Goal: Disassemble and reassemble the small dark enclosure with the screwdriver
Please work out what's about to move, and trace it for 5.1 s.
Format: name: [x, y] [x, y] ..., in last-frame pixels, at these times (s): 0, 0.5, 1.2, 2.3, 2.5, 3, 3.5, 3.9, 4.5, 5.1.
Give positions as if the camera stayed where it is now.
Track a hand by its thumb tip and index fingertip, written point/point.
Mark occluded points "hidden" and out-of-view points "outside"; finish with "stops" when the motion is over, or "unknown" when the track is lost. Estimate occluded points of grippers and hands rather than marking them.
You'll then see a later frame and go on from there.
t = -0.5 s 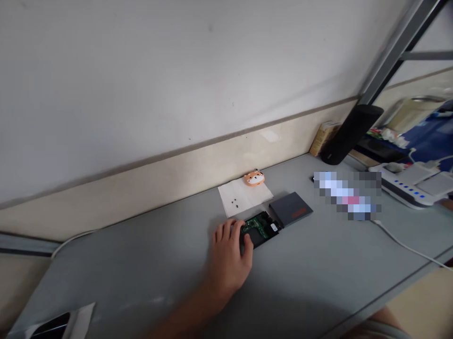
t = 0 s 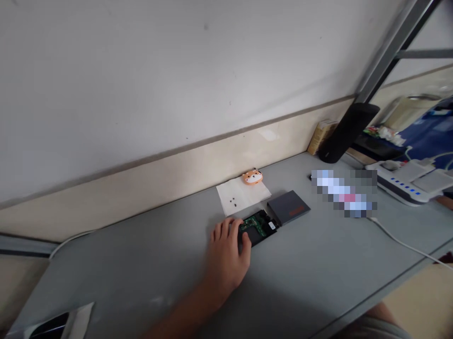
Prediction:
black and yellow screwdriver: hidden hidden hidden [255, 194] [260, 194] [262, 196] [268, 196] [266, 198] [259, 199] [254, 202]

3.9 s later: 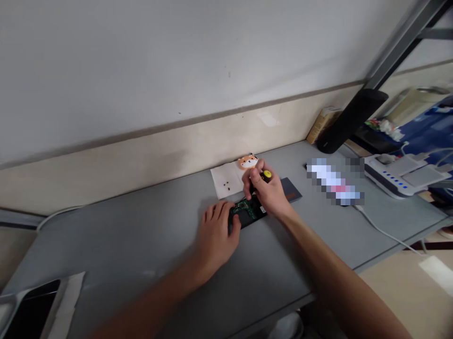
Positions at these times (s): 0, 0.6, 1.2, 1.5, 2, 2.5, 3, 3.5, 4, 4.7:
black and yellow screwdriver: [260, 181] [253, 182] [248, 184] [250, 185] [284, 194] [292, 200] [288, 200] [271, 204] [260, 179] [263, 181]
black enclosure base with green circuit board: [246, 212] [246, 212] [246, 212] [246, 212] [246, 212] [251, 213] [252, 215] [241, 222] [241, 222] [247, 224]
dark gray enclosure cover with red lettering: [288, 190] [288, 190] [288, 190] [288, 190] [276, 196] [278, 203] [274, 206] [256, 213] [260, 211] [265, 212]
left hand: [232, 215]/[236, 207] [232, 215]/[236, 206] [231, 214]/[233, 204] [231, 214]/[236, 207] [238, 217]/[236, 202] [244, 225]/[242, 205] [247, 226]/[245, 206] [249, 226]/[239, 194] [252, 227]/[244, 205] [249, 220]/[246, 207]
right hand: [253, 168]/[257, 178] [263, 161]/[249, 172] [254, 169]/[249, 177] [252, 169]/[245, 173] [282, 209]/[266, 187] [289, 217]/[272, 197] [286, 215]/[267, 201] [259, 213]/[250, 203] [267, 161]/[259, 176] [270, 164]/[258, 177]

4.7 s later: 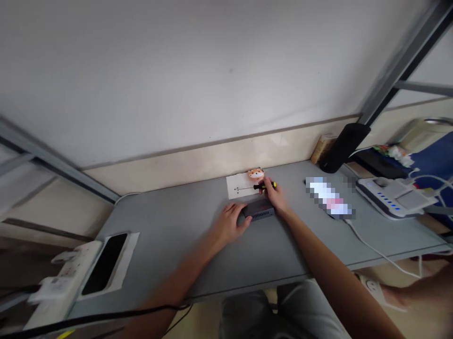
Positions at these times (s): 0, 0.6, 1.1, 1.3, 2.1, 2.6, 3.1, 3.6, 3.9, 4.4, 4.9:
black and yellow screwdriver: [260, 186] [271, 185] [269, 189] [270, 190] [269, 190] [261, 184] [260, 184] [272, 182] [280, 184] stops
black enclosure base with green circuit board: [244, 215] [261, 206] [259, 207] [259, 208] [259, 208] [258, 207] [255, 206] [263, 201] stops
dark gray enclosure cover with red lettering: [259, 209] [259, 198] [257, 199] [257, 200] [257, 201] [257, 198] [254, 198] [260, 197] stops
left hand: [248, 216]/[248, 207] [245, 195]/[246, 209] [243, 204]/[246, 197] [243, 208]/[247, 201] [245, 208]/[249, 205] [245, 208]/[251, 206] [241, 206]/[246, 204] [250, 205]/[259, 201] [250, 204]/[258, 202] stops
right hand: [263, 174]/[258, 185] [283, 167]/[272, 182] [276, 170]/[271, 186] [276, 171]/[271, 186] [274, 171]/[271, 187] [266, 173]/[262, 182] [262, 175]/[259, 183] [281, 166]/[273, 179] [291, 166]/[285, 180] stops

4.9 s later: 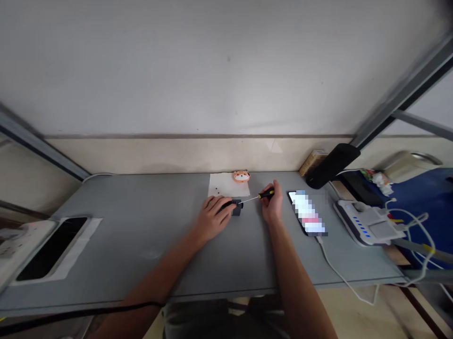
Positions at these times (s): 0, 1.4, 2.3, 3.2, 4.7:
black and yellow screwdriver: [263, 195] [235, 191] [252, 185] [254, 189] [245, 191]
left hand: [228, 207]/[236, 207] [227, 211]/[240, 206] [218, 202]/[220, 201] [218, 203]/[221, 210] [210, 203]/[219, 204]
right hand: [275, 177]/[267, 192] [236, 187]/[234, 190] [261, 180]/[257, 184] [267, 179]/[263, 186] [254, 179]/[249, 188]

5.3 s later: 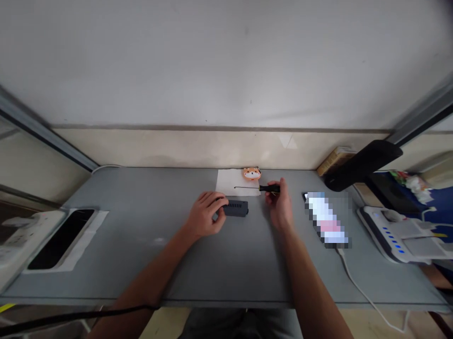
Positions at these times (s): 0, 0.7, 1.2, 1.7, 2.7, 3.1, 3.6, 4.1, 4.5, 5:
black and yellow screwdriver: [263, 188] [272, 195] [271, 195] [273, 191] [270, 195] [271, 213] [275, 218] [273, 233] [262, 237] [269, 229]
left hand: [220, 207]/[230, 206] [230, 210]/[241, 204] [230, 211]/[244, 200] [231, 210]/[244, 203] [223, 199]/[222, 203] [226, 208]/[223, 205] [229, 208]/[229, 201] [226, 203]/[229, 202] [218, 199]/[225, 201] [234, 226]/[234, 218]
right hand: [281, 176]/[270, 186] [289, 177]/[282, 189] [286, 177]/[280, 189] [288, 176]/[282, 187] [287, 180]/[279, 191] [290, 203]/[277, 210] [295, 218]/[280, 217] [289, 228]/[278, 236] [272, 231]/[264, 236] [284, 223]/[270, 227]

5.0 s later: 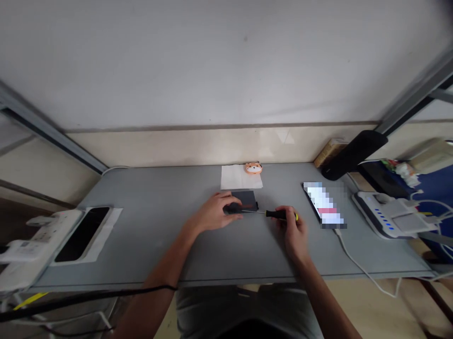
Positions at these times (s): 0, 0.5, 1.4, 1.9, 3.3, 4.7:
black and yellow screwdriver: [273, 214] [270, 217] [276, 214] [281, 209] [269, 191] [270, 190]
dark gray enclosure cover with red lettering: [243, 201] [243, 201] [243, 201] [244, 202] [231, 212] [246, 218]
left hand: [241, 214]/[240, 208] [242, 219]/[242, 213] [233, 177]/[232, 178] [241, 204]/[240, 194] [234, 199]/[239, 198] [238, 194]/[239, 197]
right hand: [286, 206]/[273, 213] [283, 207]/[271, 214] [293, 205]/[278, 211] [297, 199]/[285, 206] [280, 174]/[271, 188] [284, 176]/[273, 188]

